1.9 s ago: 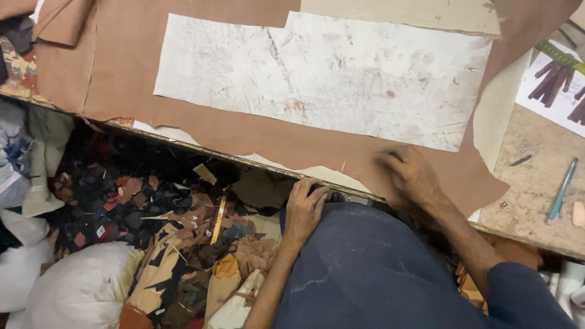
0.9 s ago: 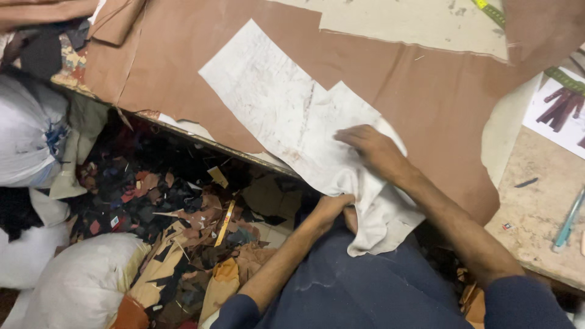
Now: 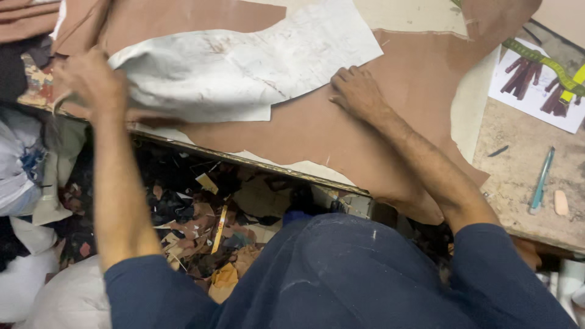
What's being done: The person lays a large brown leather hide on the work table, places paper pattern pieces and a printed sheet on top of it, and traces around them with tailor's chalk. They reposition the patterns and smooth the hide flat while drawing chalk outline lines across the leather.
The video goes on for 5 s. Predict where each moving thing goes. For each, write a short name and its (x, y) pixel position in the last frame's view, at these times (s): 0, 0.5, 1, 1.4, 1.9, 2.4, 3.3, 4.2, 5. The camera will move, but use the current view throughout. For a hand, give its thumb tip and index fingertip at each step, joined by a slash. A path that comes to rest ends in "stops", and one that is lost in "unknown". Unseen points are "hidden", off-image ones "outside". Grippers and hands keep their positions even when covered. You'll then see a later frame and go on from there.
white stained notched pattern piece: (249, 69) (259, 62) (271, 72) (315, 101) (305, 110) (298, 113) (310, 116) (312, 112) (306, 115)
left hand: (116, 73)/(101, 59) (226, 92)/(196, 70) (204, 80)/(179, 60) (235, 110)/(217, 80) (218, 123)/(198, 96) (172, 105)/(159, 103) (168, 105)/(161, 108) stops
right hand: (333, 99)/(334, 83) (348, 79)/(352, 76) (394, 83)/(412, 73) (442, 167)/(457, 160) (434, 184)/(450, 187) (431, 183)/(449, 169) (434, 180)/(443, 170) (444, 182)/(448, 169) (436, 182)/(442, 167)

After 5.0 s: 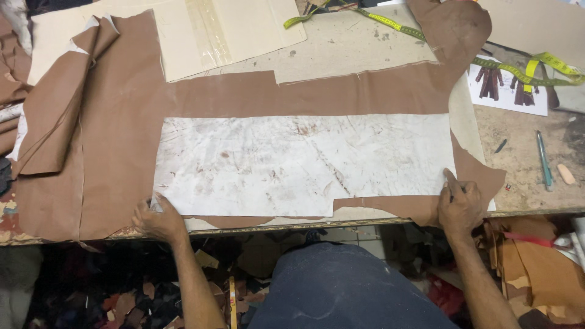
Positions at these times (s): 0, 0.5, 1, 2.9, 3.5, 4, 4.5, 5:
white stained notched pattern piece: (308, 162) (308, 163) (307, 166) (297, 167) (312, 164) (309, 164) (309, 163) (301, 159)
left hand: (159, 196)/(152, 200) (162, 198)/(154, 202) (164, 198)/(154, 206) (156, 185)/(138, 192) (149, 192)/(140, 202) (150, 192)/(140, 200) (148, 192)/(141, 202) (149, 190)/(136, 198)
right hand: (446, 187)/(446, 172) (446, 186)/(461, 172) (441, 181)/(458, 174) (433, 181)/(450, 169) (435, 180)/(447, 171) (435, 180)/(448, 170) (435, 181)/(448, 170) (434, 167)/(434, 155)

